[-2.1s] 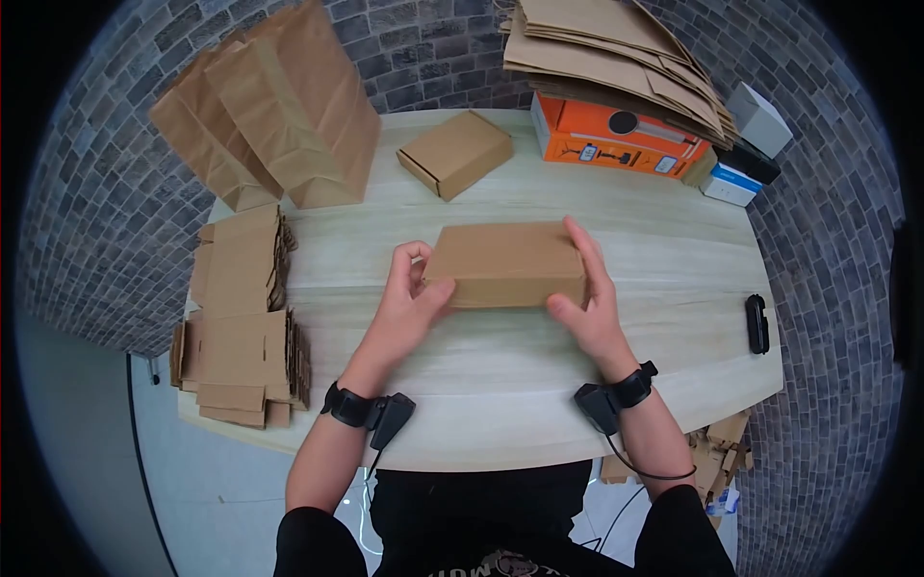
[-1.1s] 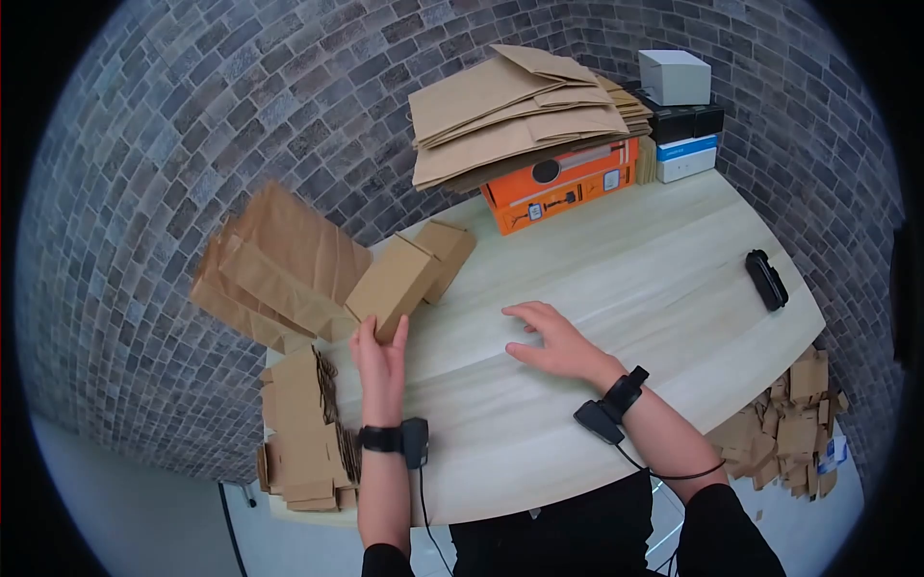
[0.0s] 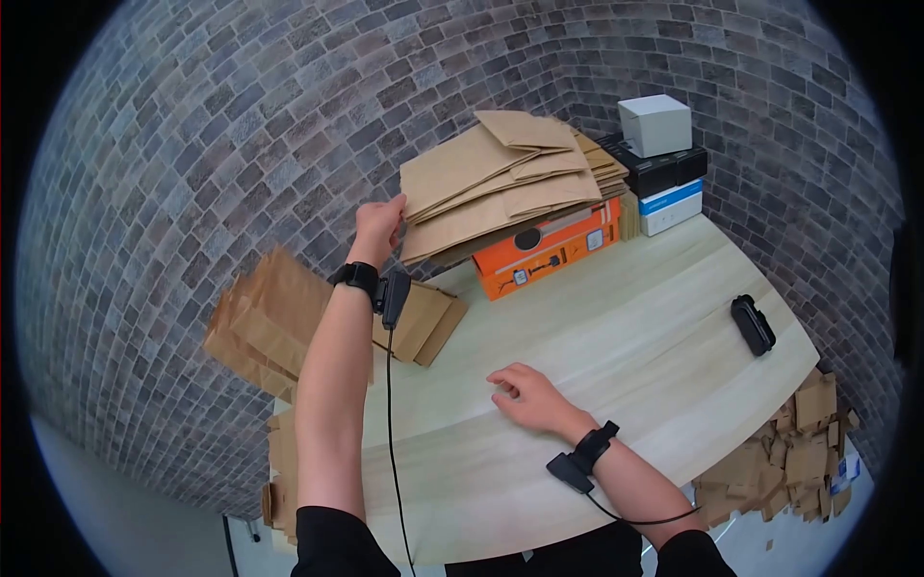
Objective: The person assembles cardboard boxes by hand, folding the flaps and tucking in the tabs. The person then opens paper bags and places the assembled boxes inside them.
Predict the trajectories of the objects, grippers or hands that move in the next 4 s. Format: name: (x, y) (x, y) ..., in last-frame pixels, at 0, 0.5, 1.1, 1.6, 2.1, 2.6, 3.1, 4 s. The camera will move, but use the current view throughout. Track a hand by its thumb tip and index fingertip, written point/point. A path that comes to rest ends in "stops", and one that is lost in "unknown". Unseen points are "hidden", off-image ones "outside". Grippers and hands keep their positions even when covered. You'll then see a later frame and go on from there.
brown paper bag: (484, 156) (370, 120) (263, 393) (341, 403) (349, 379) (343, 379) (339, 375) (491, 354)
left hand: (404, 199)/(403, 215) (239, 76)/(241, 90) (145, 311)/(134, 321) (173, 369)/(173, 377) (151, 381)/(161, 383) (152, 362)/(162, 363) (231, 340)/(218, 351) (375, 321)/(350, 322)
right hand: (497, 399)/(493, 382) (498, 399)/(493, 385) (482, 409)/(472, 402) (462, 441)/(450, 424) (515, 444)/(466, 401) (497, 435)/(469, 393) (544, 405)/(533, 383) (584, 399)/(587, 378)

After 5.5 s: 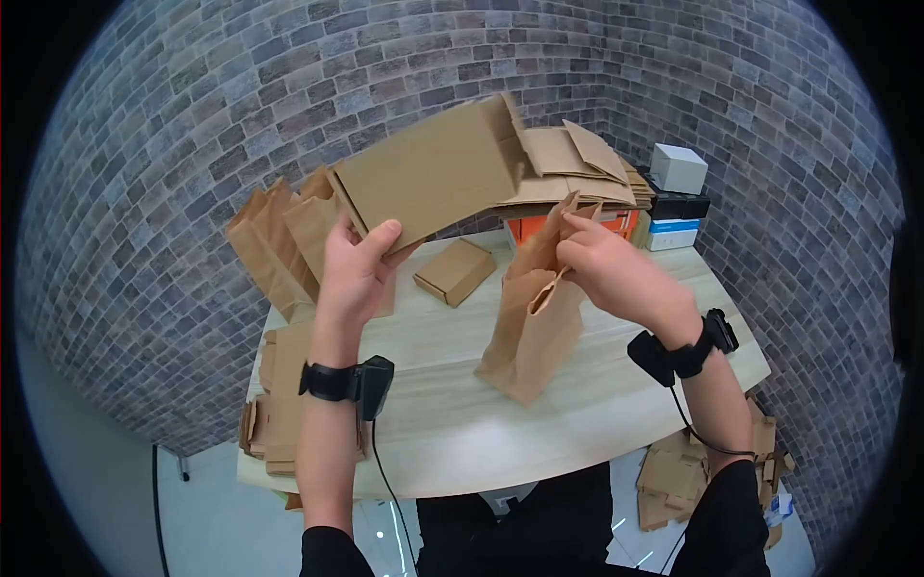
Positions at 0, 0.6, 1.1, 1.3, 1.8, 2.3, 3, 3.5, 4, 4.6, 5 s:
brown cardboard mailer box: (427, 173) (483, 198) (482, 213) (485, 210) (509, 186) (499, 204) (489, 217) (488, 214) (498, 215) (502, 208) (493, 216)
brown paper bag: (539, 310) (544, 316) (557, 319) (543, 311) (543, 338) (552, 329) (522, 309) stops
left hand: (393, 218)/(391, 197) (424, 235)/(424, 169) (397, 249)/(417, 183) (421, 239)/(435, 181) (427, 200)/(434, 181) (437, 227)/(441, 208) (450, 239)/(454, 227) (452, 243)/(454, 226) (456, 240)/(436, 201) (464, 239)/(444, 204) (465, 248)/(453, 218)
right hand: (570, 275)/(574, 266) (578, 270)/(591, 266) (605, 274)/(611, 273) (585, 283)/(596, 287) (598, 284)/(590, 273) (590, 234)/(604, 195) (563, 227)/(554, 199) (545, 244)/(551, 198) (557, 235)/(561, 194) (559, 232)/(587, 183) (555, 242)/(559, 191)

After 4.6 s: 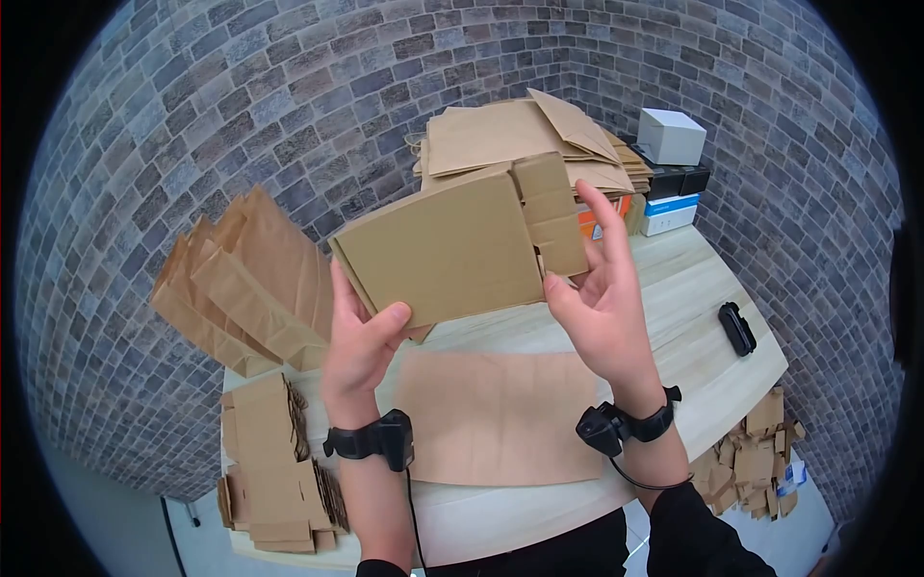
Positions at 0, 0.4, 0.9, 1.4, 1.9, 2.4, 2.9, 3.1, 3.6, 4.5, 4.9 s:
brown cardboard mailer box: (448, 248) (438, 258) (469, 254) (482, 236) (473, 247) (482, 248) (485, 244) (508, 252) (492, 346) (460, 348) (442, 334)
left hand: (398, 299)/(369, 238) (404, 307)/(387, 255) (422, 313)/(369, 237) (434, 285)/(401, 238) (427, 287)/(411, 247) (425, 290)/(412, 247) (451, 305)/(401, 232) (464, 314)/(417, 243) (502, 348)/(465, 256) (425, 283)/(429, 270) (386, 272)/(390, 261)
right hand: (546, 279)/(582, 185) (539, 290)/(540, 203) (569, 264)/(610, 169) (591, 243)/(585, 193) (571, 235)/(562, 202) (595, 222)/(570, 203) (600, 235)/(613, 171) (602, 233)/(593, 193) (550, 294)/(519, 268) (503, 293)/(502, 258) (465, 327)/(466, 271)

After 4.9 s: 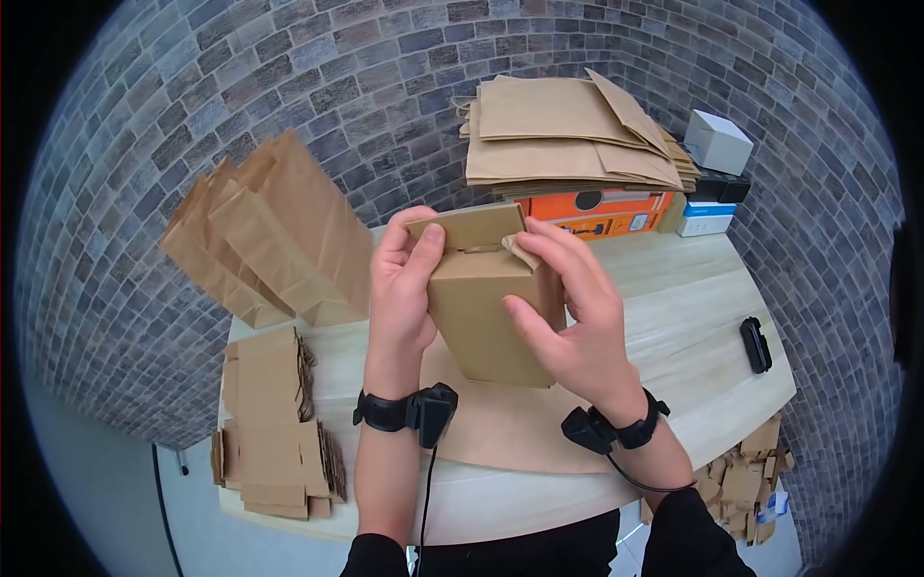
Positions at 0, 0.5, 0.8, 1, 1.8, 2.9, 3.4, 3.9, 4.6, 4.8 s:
brown cardboard mailer box: (491, 303) (502, 305) (506, 303) (509, 296) (501, 253) (532, 289) (540, 307) (540, 316) (547, 315) (540, 321)
left hand: (434, 228)/(440, 217) (457, 252)/(454, 212) (459, 247)/(457, 227) (460, 247)/(458, 228) (440, 228)/(423, 194) (490, 286)/(478, 229) (503, 303)/(497, 234) (494, 299)/(490, 239) (475, 270)/(474, 231) (482, 266)/(495, 247)
right hand: (517, 298)/(530, 238) (521, 287)/(544, 232) (528, 282)/(552, 229) (536, 281)/(554, 229) (531, 300)/(540, 246) (570, 319)/(570, 260) (565, 329)/(560, 266) (563, 340)/(551, 277) (571, 335)/(559, 273) (564, 343)/(551, 281)

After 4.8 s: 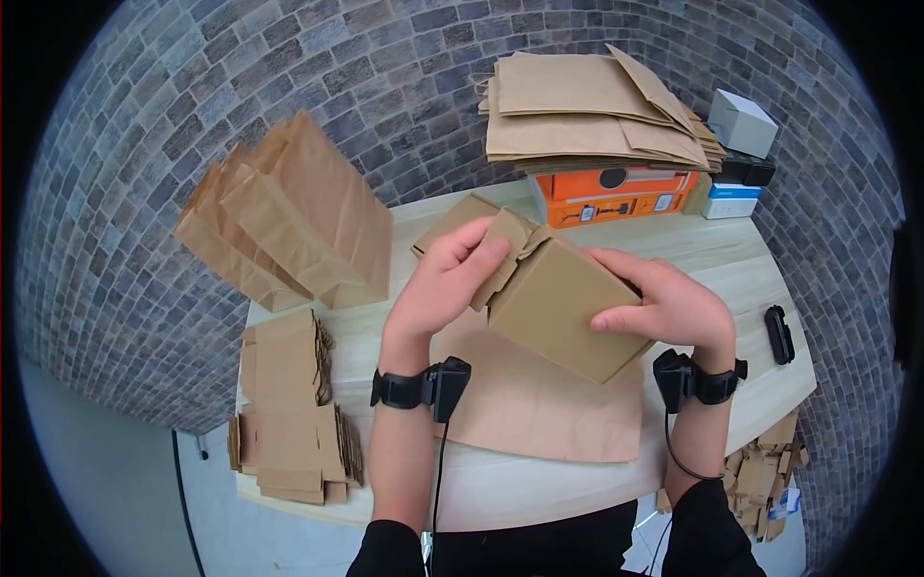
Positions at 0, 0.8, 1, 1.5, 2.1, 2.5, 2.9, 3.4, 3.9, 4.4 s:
brown cardboard mailer box: (566, 303) (563, 327) (562, 326) (567, 327) (568, 328) (578, 327) (575, 328) (569, 336) stops
left hand: (505, 245)/(519, 224) (509, 295)/(502, 272) (510, 290)/(502, 273) (508, 300)/(513, 284) (514, 291)/(519, 265) (508, 290)/(518, 261) (503, 303)/(515, 292) (508, 305)/(517, 293) (504, 313)/(512, 296) (513, 317)/(512, 294)
right hand: (591, 327)/(577, 260) (586, 334)/(570, 287) (582, 335)/(571, 288) (587, 335)/(573, 290) (588, 338)/(573, 291) (603, 332)/(581, 286) (593, 333)/(578, 292) (591, 338)/(575, 296) stops

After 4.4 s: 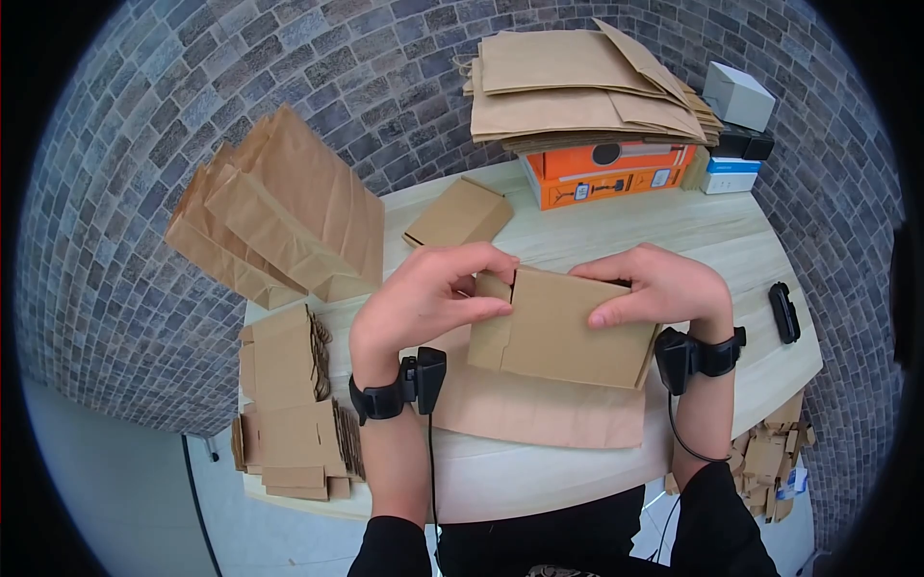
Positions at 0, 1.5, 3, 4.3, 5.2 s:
brown cardboard mailer box: (566, 326) (580, 291) (585, 184) (466, 317) (437, 363)
brown paper bag: (537, 400) (537, 400) (537, 400) (556, 371) (629, 406)
left hand: (504, 303)/(501, 279) (515, 295)/(518, 208) (406, 189)/(416, 148) (413, 322)/(425, 313) (302, 400)/(369, 345)
right hand: (591, 328)/(571, 284) (605, 306)/(582, 245) (608, 263)/(636, 168) (657, 367)/(651, 378) (501, 452)/(485, 401)

